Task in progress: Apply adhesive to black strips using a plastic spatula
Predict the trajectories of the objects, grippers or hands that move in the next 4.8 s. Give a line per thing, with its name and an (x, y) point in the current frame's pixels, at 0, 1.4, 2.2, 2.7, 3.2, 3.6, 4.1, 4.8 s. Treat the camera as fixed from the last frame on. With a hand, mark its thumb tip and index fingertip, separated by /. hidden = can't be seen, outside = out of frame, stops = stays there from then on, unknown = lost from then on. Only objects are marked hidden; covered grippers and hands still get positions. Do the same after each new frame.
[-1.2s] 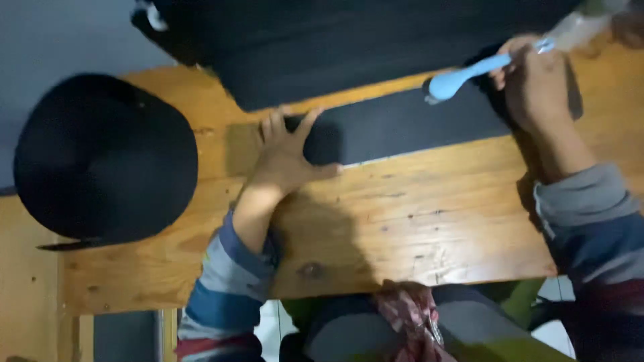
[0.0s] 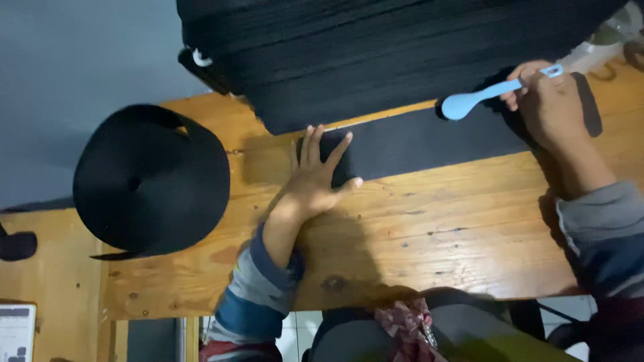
light blue plastic spatula: (497, 90) (496, 97) (363, 129) (340, 135) (437, 128) (455, 129) (489, 115) (561, 101)
black strip with rounded corners: (445, 134) (456, 128) (463, 126) (451, 131) (445, 130) (389, 145) (379, 154) (375, 154)
left hand: (358, 182)/(349, 135) (354, 182)/(348, 138) (356, 185)/(325, 130) (343, 190)/(301, 112) (333, 192)/(316, 132) (381, 185)/(362, 125) (380, 183)/(366, 136) (380, 183)/(380, 143)
right hand: (522, 76)/(513, 82) (523, 84)/(508, 85) (376, 120)/(367, 119) (349, 124)/(341, 126) (445, 112)/(436, 122) (473, 109)/(462, 118) (512, 93)/(499, 106) (591, 72)/(577, 97)

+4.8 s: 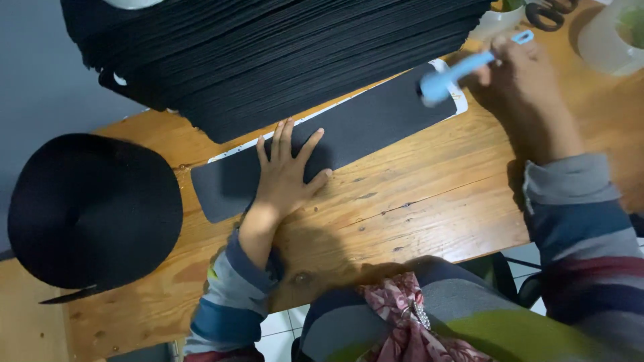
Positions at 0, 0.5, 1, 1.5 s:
light blue plastic spatula: (471, 65) (467, 51) (481, 78) (492, 76)
right hand: (491, 35)/(483, 60) (491, 27)/(480, 40) (500, 51)/(492, 64) (510, 54)/(507, 64)

